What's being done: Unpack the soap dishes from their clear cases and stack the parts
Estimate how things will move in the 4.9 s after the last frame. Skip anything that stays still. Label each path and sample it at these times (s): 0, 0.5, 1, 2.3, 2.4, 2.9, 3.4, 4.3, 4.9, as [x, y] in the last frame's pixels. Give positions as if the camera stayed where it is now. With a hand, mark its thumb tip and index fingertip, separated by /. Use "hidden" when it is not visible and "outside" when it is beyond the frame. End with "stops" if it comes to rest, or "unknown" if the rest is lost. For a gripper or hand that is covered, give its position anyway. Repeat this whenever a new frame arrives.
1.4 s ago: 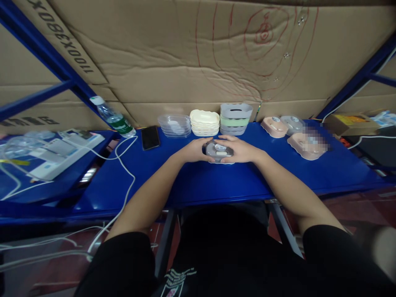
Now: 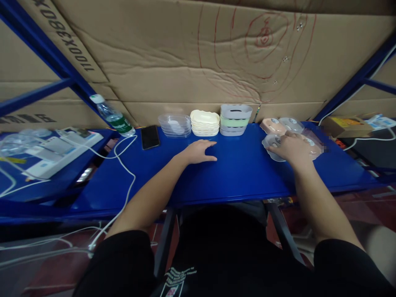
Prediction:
clear plastic lid: [275, 145] [282, 146] [285, 147] stops
grey soap dish: [275, 148] [282, 150] stops
cream soap dish tray: [205, 116] [205, 116] [205, 116] [201, 122] [208, 136] [217, 157] [219, 159] [220, 162] [220, 162]
grey soap dish: [236, 111] [236, 111] [236, 111] [236, 111] [236, 111] [236, 111] [236, 112] [224, 130] [222, 152]
left hand: [217, 160]/[217, 145] [216, 160]/[217, 145] [206, 137]/[205, 128] [199, 126]/[196, 120] [202, 128]/[201, 124] [209, 150]/[210, 150] [213, 151]/[213, 150] [220, 149]/[208, 117] [217, 166]/[219, 139]
right hand: [268, 146]/[278, 142] [274, 147]/[284, 137] [227, 142]/[225, 134] [211, 124]/[212, 124] [216, 130]/[216, 127] [220, 148]/[219, 146] [247, 116]/[250, 109] [242, 111]/[234, 126] [224, 151]/[218, 136]

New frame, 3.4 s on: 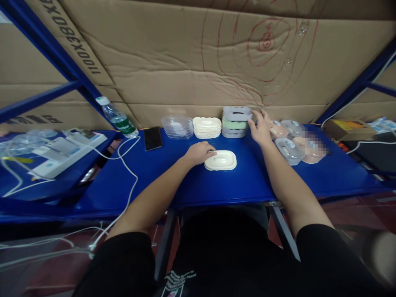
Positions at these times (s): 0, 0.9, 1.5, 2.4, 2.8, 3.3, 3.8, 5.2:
grey soap dish: [238, 114] [226, 131] [223, 153] [221, 155] [222, 155] [220, 155] stops
clear plastic lid: [178, 125] [178, 125] [178, 125] [178, 125] [178, 125] [178, 124] [177, 117] [218, 152]
left hand: [214, 153]/[215, 151] [222, 151]/[210, 119] [219, 168]/[220, 140] [220, 168]/[219, 144] [222, 164]/[219, 142] [180, 129]/[179, 127] [181, 122]/[178, 123] [211, 164]/[216, 142]
right hand: [249, 118]/[251, 111] [244, 113]/[236, 128] [226, 152]/[220, 137] [224, 166]/[215, 143] [225, 138]/[225, 131] [223, 142]/[222, 137] [221, 143]/[220, 127] [223, 164]/[213, 143]

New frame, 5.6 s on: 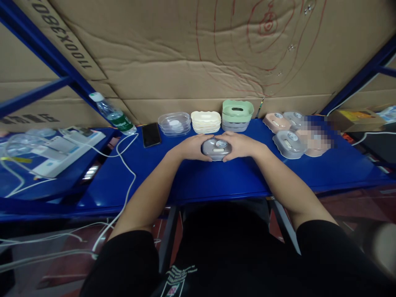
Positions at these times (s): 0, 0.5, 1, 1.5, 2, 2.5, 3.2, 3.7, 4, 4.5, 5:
grey soap dish: [217, 151] [217, 151] [244, 145] [261, 135] [260, 130] [258, 127] [256, 122] [262, 124] stops
clear plastic lid: [217, 148] [217, 148] [244, 141] [261, 132] [260, 126] [258, 124] [256, 119] [262, 122] stops
cream soap dish tray: [205, 118] [205, 118] [205, 118] [205, 118] [205, 118] [205, 118] [205, 118] [206, 118] [203, 111] [218, 136] [224, 152]
left hand: [211, 161]/[216, 137] [211, 161]/[218, 136] [213, 156]/[213, 138] [214, 156]/[214, 140] [213, 150]/[212, 138] [187, 126]/[184, 121] [183, 127]/[184, 126] [196, 126]/[200, 122] [196, 122]/[197, 122] [205, 127]/[207, 125] [212, 143]/[216, 144]
right hand: [223, 161]/[211, 138] [223, 158]/[212, 147] [246, 149]/[244, 140] [253, 133]/[264, 128] [250, 127]/[258, 127] unknown

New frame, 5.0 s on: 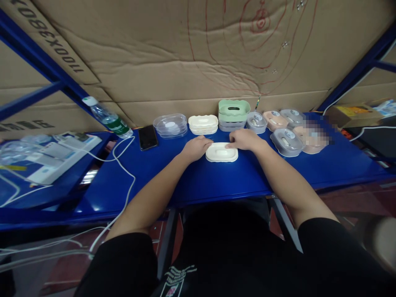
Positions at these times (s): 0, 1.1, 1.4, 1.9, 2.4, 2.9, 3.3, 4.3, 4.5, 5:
green soap dish: [234, 108] [234, 108] [237, 104] [227, 135] [219, 141] [218, 152] [217, 153] [220, 152] stops
clear plastic lid: [170, 124] [170, 124] [170, 124] [170, 124] [170, 124] [170, 124] [170, 124] [176, 112] [194, 118] [211, 132]
left hand: [210, 144]/[213, 145] [211, 146]/[213, 144] [211, 146]/[213, 145] [224, 152]/[216, 127] [219, 155]/[213, 129] [214, 166]/[218, 144] [209, 146]/[207, 135] [181, 120]/[179, 119] [204, 129]/[196, 130] [212, 137]/[205, 118]
right hand: [226, 146]/[231, 143] [242, 116]/[239, 115] [245, 112]/[241, 110] [235, 107]/[235, 125] [222, 158]/[211, 131] [225, 168]/[212, 143] [222, 169]/[213, 139] [210, 149]/[209, 120] [210, 148]/[210, 114] [215, 151]/[211, 120]

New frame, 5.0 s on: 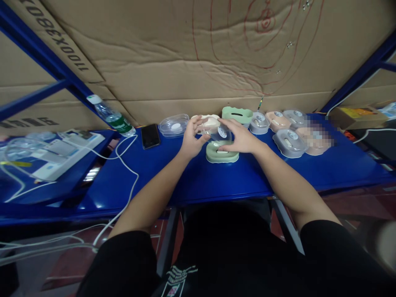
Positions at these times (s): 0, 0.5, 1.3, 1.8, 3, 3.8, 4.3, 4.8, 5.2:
green soap dish: [222, 153] [221, 153] [219, 152] [227, 151] [268, 146] stops
clear plastic lid: [215, 131] [221, 147] [219, 148] [226, 147] [268, 143] stops
cream soap dish tray: [206, 122] [206, 122] [206, 122] [206, 122] [206, 122] [205, 122] [205, 115] [217, 141] [218, 149]
left hand: [215, 137]/[207, 117] [213, 164]/[217, 135] [213, 162]/[218, 137] [217, 156]/[217, 138] [215, 154]/[216, 141] [197, 129]/[200, 126] [196, 124]/[197, 120] [205, 128]/[207, 128] [212, 143]/[213, 139]
right hand: [218, 151]/[214, 120] [224, 160]/[215, 137] [224, 163]/[215, 133] [219, 152]/[210, 133] [256, 140]/[261, 130] [218, 149]/[219, 141] [219, 145]/[218, 133] [221, 145]/[215, 121] [223, 152]/[214, 139]

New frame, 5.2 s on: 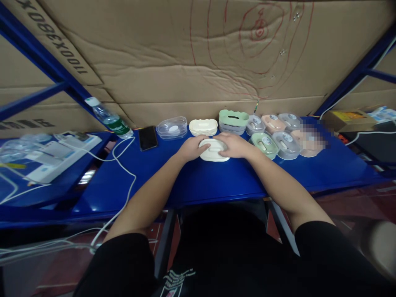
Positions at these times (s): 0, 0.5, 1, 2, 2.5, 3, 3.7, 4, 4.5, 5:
cream soap dish tray: [214, 150] [215, 157] [215, 156] [215, 156] [214, 161] [214, 161] [214, 161] [214, 161] hidden hidden
green soap dish: [234, 117] [234, 117] [234, 117] [240, 109] [217, 140] [218, 153] [217, 154] [216, 153] stops
left hand: [209, 145]/[210, 141] [208, 150]/[209, 150] [201, 138]/[200, 135] [207, 147]/[209, 141] [217, 154]/[214, 125] [213, 168]/[218, 133] [213, 167]/[216, 142] [213, 164]/[217, 143] [209, 166]/[214, 144] [186, 129]/[182, 122]
right hand: [220, 153]/[211, 140] [220, 158]/[216, 152] [217, 156]/[214, 147] [237, 125]/[231, 117] [219, 132]/[214, 128] [217, 144]/[215, 145] [216, 144]/[216, 146] [217, 143]/[217, 147] [217, 145]/[216, 146] [217, 147]/[216, 146]

